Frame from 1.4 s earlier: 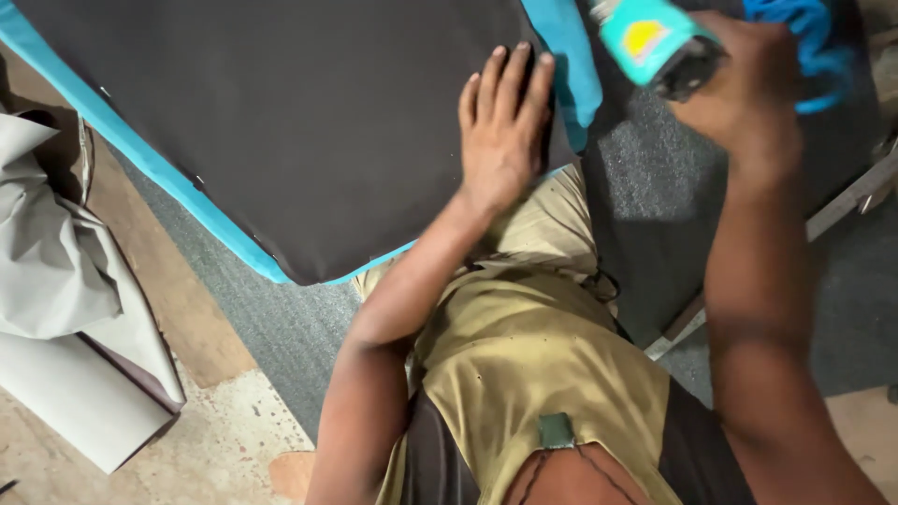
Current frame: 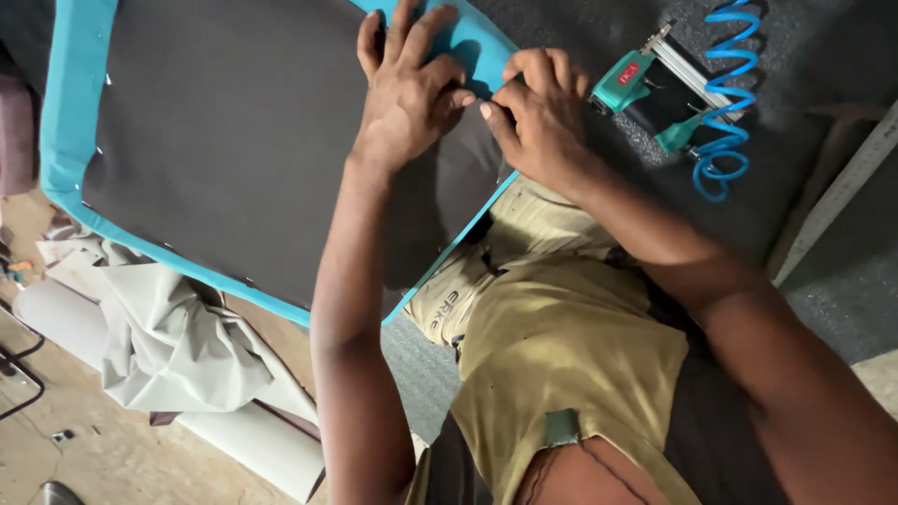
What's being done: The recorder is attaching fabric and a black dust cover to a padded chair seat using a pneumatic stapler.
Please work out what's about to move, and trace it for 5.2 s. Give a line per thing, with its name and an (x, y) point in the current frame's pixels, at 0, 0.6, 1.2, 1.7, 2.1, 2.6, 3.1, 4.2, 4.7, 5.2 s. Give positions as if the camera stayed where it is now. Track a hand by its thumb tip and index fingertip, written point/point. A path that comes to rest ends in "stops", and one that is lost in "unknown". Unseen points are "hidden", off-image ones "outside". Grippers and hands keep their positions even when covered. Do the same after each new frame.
teal pneumatic stapler: (657, 95) (645, 71) (568, 94) (541, 103) (658, 56) (675, 101) (675, 101) (675, 101) (675, 101) (620, 146)
blue padded chair seat with black dust cover: (274, 140) (275, 176) (279, 185) (286, 186) (278, 172) (303, 124) (301, 115) (299, 154) (310, 164) (306, 188)
left hand: (476, 99)/(454, 81) (525, 134)/(480, 98) (501, 131)/(489, 92) (513, 138)/(499, 104) (495, 136)/(493, 95) (522, 109)/(539, 74) (535, 111)/(527, 107) (539, 192)/(540, 151) (545, 194)/(546, 156) (546, 195)/(549, 165)
right hand: (483, 112)/(499, 105) (616, 107)/(656, 47) (587, 126)/(591, 79) (581, 109)/(562, 74) (658, 102)/(688, 41) (540, 118)/(557, 113) (551, 131)/(559, 116) (541, 134)/(563, 101) (629, 151)/(683, 93) (631, 178)/(641, 141)

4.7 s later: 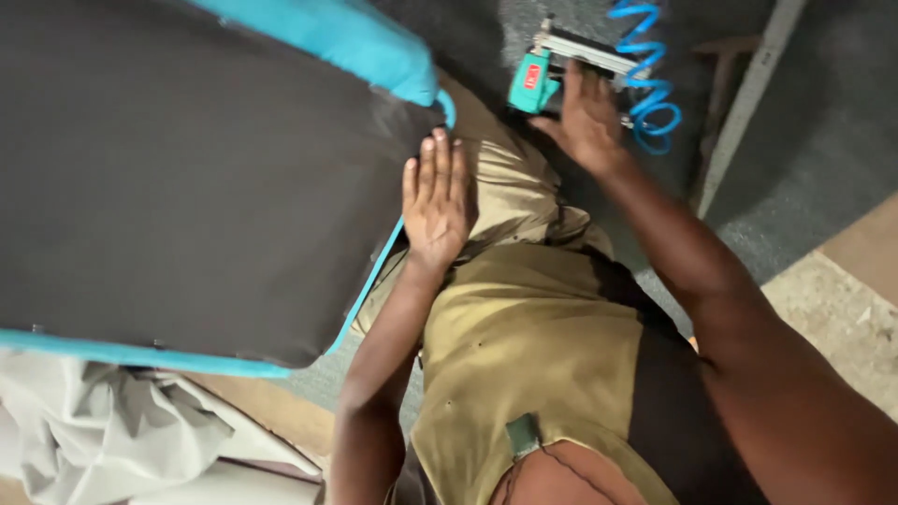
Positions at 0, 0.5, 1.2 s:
teal pneumatic stapler: (561, 76) (519, 119) (499, 136)
blue padded chair seat with black dust cover: (189, 182) (193, 210) (197, 218)
right hand: (536, 123)/(575, 60) (535, 150)/(537, 111) (525, 151)/(512, 110)

